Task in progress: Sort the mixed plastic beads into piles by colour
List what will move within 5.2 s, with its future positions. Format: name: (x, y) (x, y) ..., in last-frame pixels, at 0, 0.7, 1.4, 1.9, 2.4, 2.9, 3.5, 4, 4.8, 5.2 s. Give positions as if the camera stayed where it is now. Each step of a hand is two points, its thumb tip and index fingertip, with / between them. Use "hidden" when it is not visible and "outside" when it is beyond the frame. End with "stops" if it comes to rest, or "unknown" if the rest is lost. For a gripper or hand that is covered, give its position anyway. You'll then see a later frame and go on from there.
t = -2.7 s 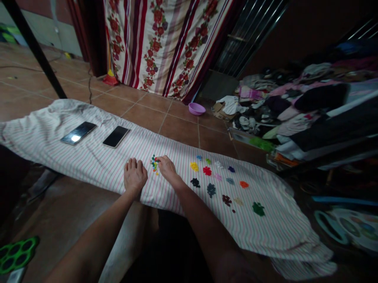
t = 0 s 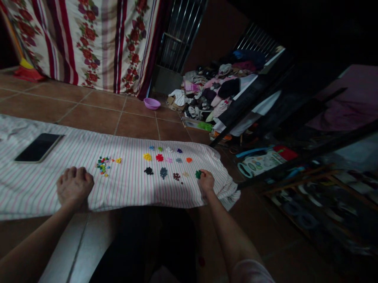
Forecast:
dark green plastic bead: hidden hidden hidden hidden hidden hidden (107, 161) (110, 161) (119, 167) (128, 174)
right hand: (203, 174)/(199, 172) (178, 178)/(174, 175) (120, 189)/(120, 177) (105, 175)/(106, 164) (109, 164)/(106, 156) (110, 164)/(107, 161) (109, 164)/(108, 162) (113, 163)/(110, 163) (120, 169)/(118, 168) (129, 177)/(127, 174)

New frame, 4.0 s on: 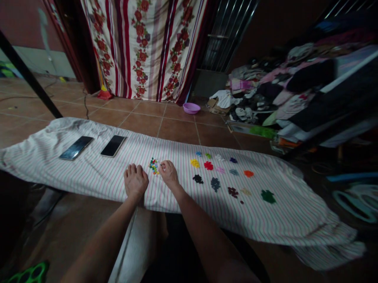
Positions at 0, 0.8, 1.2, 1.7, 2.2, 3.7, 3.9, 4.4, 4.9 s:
dark green plastic bead: (160, 164) (168, 171) (178, 180) (204, 194) (235, 206) hidden hidden hidden hidden
right hand: (162, 166)/(160, 166) (169, 174)/(167, 172) (178, 183)/(176, 180) (205, 196)/(202, 198) (239, 210)/(233, 206) (261, 203)/(257, 198) (239, 203)/(234, 197) (189, 199)/(182, 196) (157, 179)/(154, 174)

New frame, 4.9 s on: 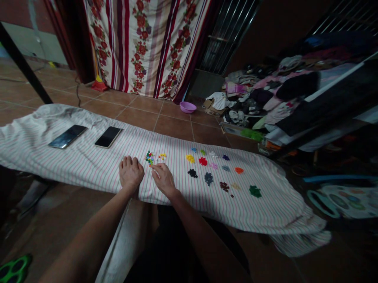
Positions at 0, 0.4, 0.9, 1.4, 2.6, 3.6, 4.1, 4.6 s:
dark green plastic bead: hidden hidden (147, 160) (147, 162) (169, 181) (235, 191) (260, 195) (264, 198)
right hand: (153, 171)/(150, 167) (149, 163)/(149, 160) (151, 165)/(149, 160) (148, 165)/(146, 163) (171, 186)/(168, 181) (240, 194)/(241, 194) (263, 198)/(262, 195) (266, 205)/(263, 199)

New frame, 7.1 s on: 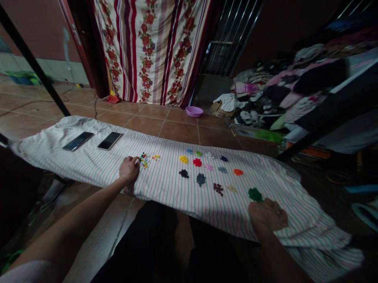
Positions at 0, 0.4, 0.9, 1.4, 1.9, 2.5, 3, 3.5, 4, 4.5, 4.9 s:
dark green plastic bead: (139, 160) (141, 159) (140, 159) (148, 167) (153, 170) (169, 176) (208, 186) (234, 191) (260, 195) hidden hidden
left hand: (138, 164)/(140, 160) (140, 162)/(140, 161) (140, 162)/(141, 160) (147, 170)/(148, 170) (151, 174)/(152, 173) (158, 176)/(160, 175) stops

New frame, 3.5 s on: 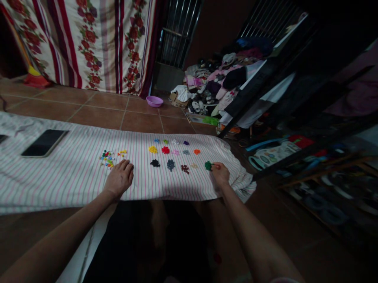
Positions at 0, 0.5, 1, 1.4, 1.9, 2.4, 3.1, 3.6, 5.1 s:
dark green plastic bead: (196, 166) (212, 165) hidden hidden hidden hidden hidden hidden hidden
red plastic bead: hidden hidden hidden hidden hidden (107, 153) (107, 150) (115, 149) (168, 146)
left hand: (132, 172)/(134, 168) (132, 172)/(134, 168) (131, 172)/(134, 169) (130, 172)/(133, 168) (131, 171)/(132, 166) (134, 171)/(133, 160) (134, 169)/(133, 158) (132, 171)/(133, 167) (131, 171)/(133, 169)

